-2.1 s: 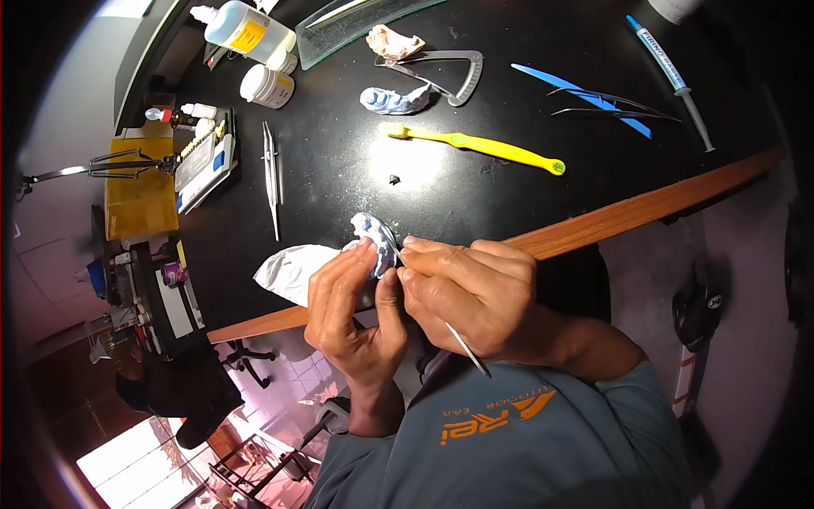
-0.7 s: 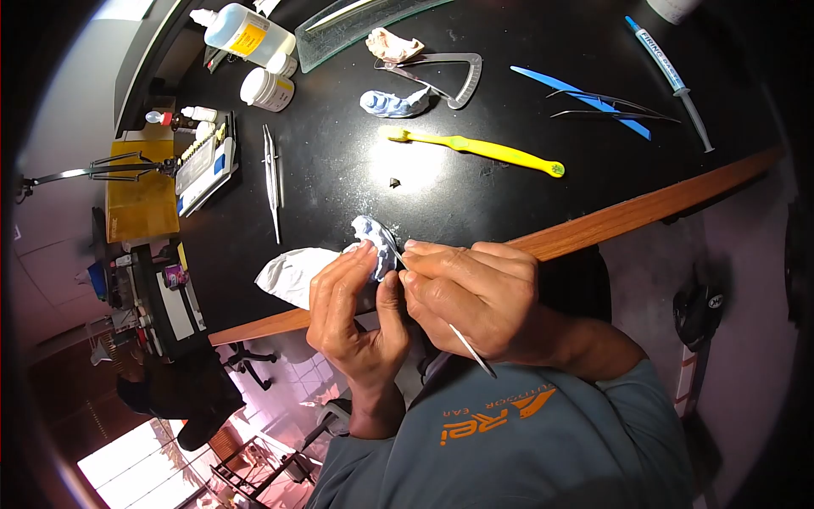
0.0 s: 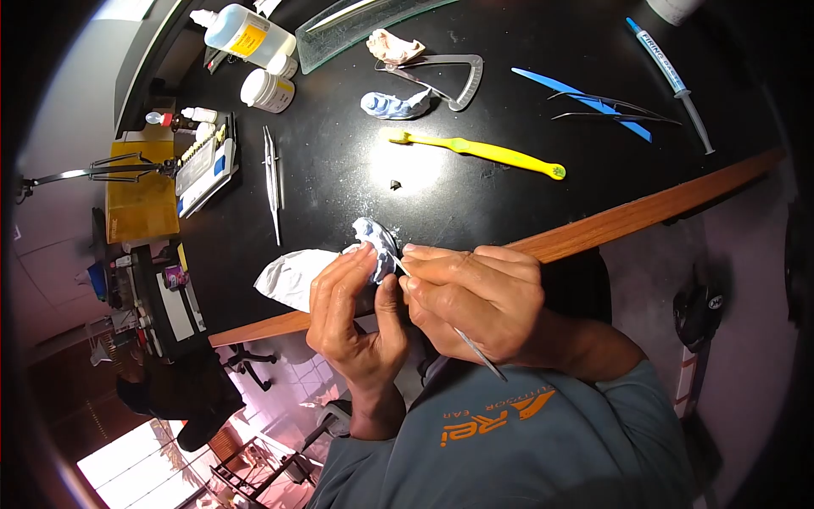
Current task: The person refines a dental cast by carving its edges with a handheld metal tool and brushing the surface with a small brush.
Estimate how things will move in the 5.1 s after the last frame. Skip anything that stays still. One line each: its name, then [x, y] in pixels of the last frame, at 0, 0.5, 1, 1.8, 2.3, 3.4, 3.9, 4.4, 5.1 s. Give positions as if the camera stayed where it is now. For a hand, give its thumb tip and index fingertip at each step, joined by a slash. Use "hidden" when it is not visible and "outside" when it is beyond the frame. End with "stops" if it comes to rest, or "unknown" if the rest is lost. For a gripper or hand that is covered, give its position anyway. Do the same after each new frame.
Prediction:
pale blue dental cast: [378, 247] [377, 246] [376, 246] [376, 246] [375, 246] [372, 243] [349, 238] [323, 249] [332, 253]
metal carving scalpel: [450, 326] [450, 327] [447, 324] [446, 325] [444, 325] [443, 323] [453, 302] [395, 278] [431, 234]
white tissue: [290, 276] [290, 276] [290, 276] [290, 276] [290, 276] [290, 276] [257, 205] [239, 195] [247, 191]
left hand: [389, 273]/[376, 256] [384, 276]/[374, 257] [377, 278]/[373, 255] [374, 277]/[370, 252] [378, 275]/[371, 255] [371, 272]/[368, 251] [329, 260]/[337, 241] [315, 262]/[326, 245] [319, 280]/[324, 259]
right hand: [415, 287]/[433, 292] [416, 290]/[427, 288] [415, 291]/[424, 286] [416, 292]/[422, 289] [414, 291]/[425, 292] [415, 284]/[425, 291] [400, 300]/[395, 282] [371, 267]/[356, 256] [404, 223]/[397, 206]

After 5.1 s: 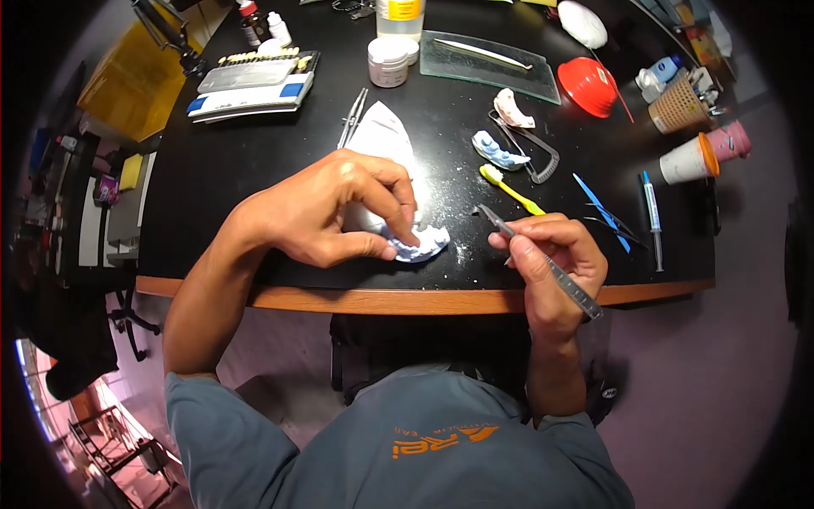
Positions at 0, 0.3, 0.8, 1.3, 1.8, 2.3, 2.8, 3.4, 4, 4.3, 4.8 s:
pale blue dental cast: [417, 243] [394, 239] [395, 240] [413, 231] [383, 173] [379, 158] [367, 141] [381, 163] [355, 111] [358, 111] [375, 106]
metal carving scalpel: [541, 261] [544, 260] [539, 262] [540, 264] [544, 270] [537, 260] [415, 237] [446, 240] [556, 182] [546, 195] [557, 180]
white tissue: [383, 137] [391, 147] [401, 146] [406, 137] [406, 162] [381, 196] [353, 209] [417, 150] [414, 198] stops
blue plastic spatula: [603, 211] [603, 211] [603, 211] [603, 211] [603, 211] [603, 211] [603, 211] [603, 211] [603, 211] [606, 201] [613, 180]
left hand: [388, 263]/[402, 245] [384, 284]/[414, 218] [389, 283]/[420, 215] [404, 265]/[427, 197] [373, 201]/[400, 135] [375, 189]/[396, 118] [364, 172]/[379, 90] [383, 181]/[401, 111] [360, 140]/[355, 73] [360, 145]/[359, 74] [374, 137]/[378, 64]
right hand: [516, 245]/[522, 231] [518, 242]/[526, 228] [504, 247]/[510, 235] [506, 239]/[506, 226] [518, 234]/[512, 223] [481, 213]/[495, 205] [396, 212]/[405, 194] [410, 187]/[422, 180] [495, 133]/[492, 118] [508, 195]/[524, 160] [489, 167]/[514, 146]

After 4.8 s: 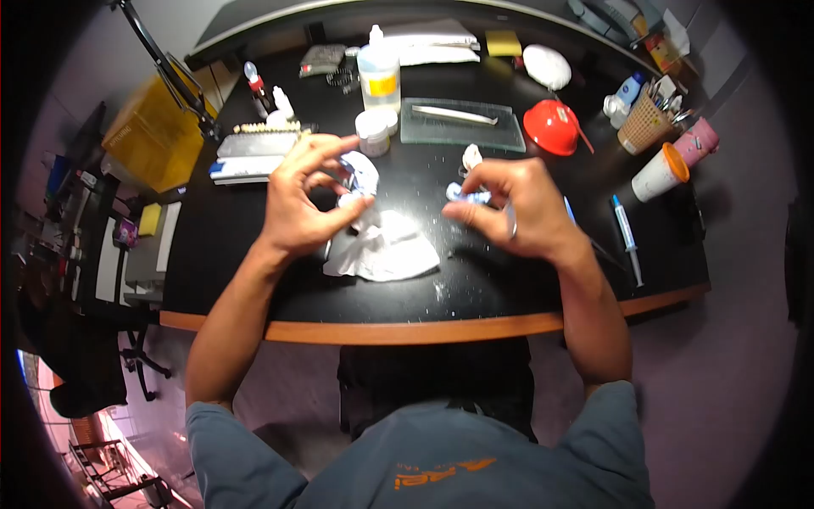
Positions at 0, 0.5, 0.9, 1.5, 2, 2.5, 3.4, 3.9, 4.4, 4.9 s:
pale blue dental cast: [360, 176] [409, 188] [396, 201] [402, 194] [401, 200] [404, 203] [405, 188] [414, 197] [421, 205] [420, 206]
metal carving scalpel: [510, 219] [473, 243] [467, 249] [480, 233] [477, 236] [471, 248] [492, 206] [481, 225] [482, 243] [479, 244]
blue plastic spatula: [568, 210] [577, 238] stops
left hand: [361, 201]/[360, 142] [411, 209]/[404, 156] [400, 215]/[392, 176] [405, 215]/[398, 161] [390, 209]/[412, 169] [398, 231]/[405, 146] [422, 229]/[412, 154] [422, 246]/[414, 167] [430, 250]/[426, 175] [428, 253]/[424, 172]
right hand: [451, 217]/[473, 196] [411, 224]/[422, 183] [411, 229]/[415, 190] [418, 207]/[420, 186] [421, 202]/[414, 187] [426, 203]/[416, 170] [454, 205]/[462, 175] [437, 225]/[448, 201] [440, 222]/[454, 215] [439, 222]/[451, 218]

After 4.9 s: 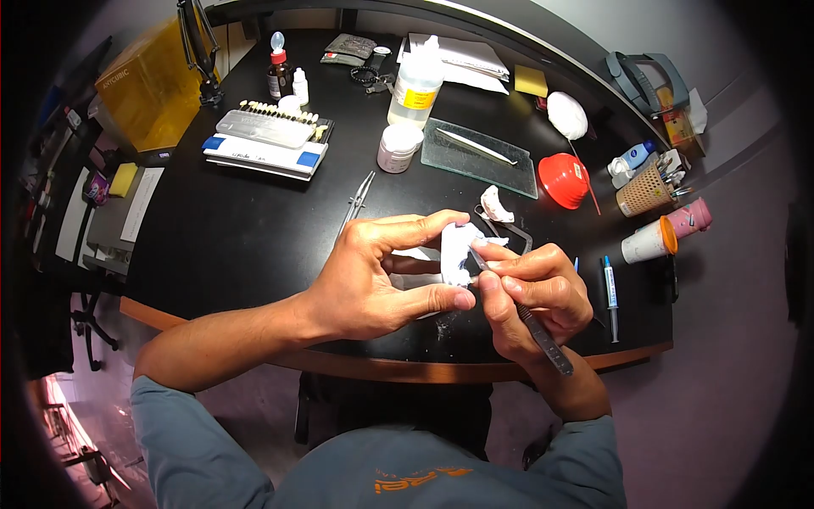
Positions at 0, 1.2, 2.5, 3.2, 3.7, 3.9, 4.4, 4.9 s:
pale blue dental cast: [459, 255] [456, 256] [454, 257] [450, 246] [447, 246] [445, 244] [443, 247] [450, 254]
left hand: [462, 307]/[468, 217] [461, 308]/[466, 220] [459, 314]/[470, 222] [450, 295]/[459, 204] [450, 296]/[457, 208] [449, 284]/[456, 206] [455, 300]/[450, 212] [460, 309]/[464, 216]

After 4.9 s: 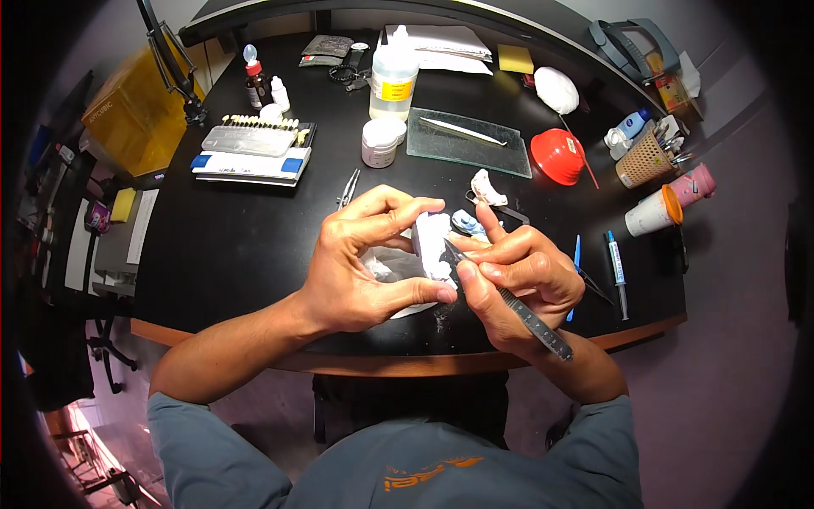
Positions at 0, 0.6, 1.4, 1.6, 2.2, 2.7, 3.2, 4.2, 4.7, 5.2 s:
left hand: [449, 301]/[445, 205] [448, 290]/[438, 199] [443, 284]/[434, 201] [441, 280]/[433, 200] [445, 285]/[435, 199] [451, 298]/[433, 206] [439, 284]/[430, 202] [422, 284]/[431, 220] [423, 283]/[431, 218] [423, 292]/[429, 220]

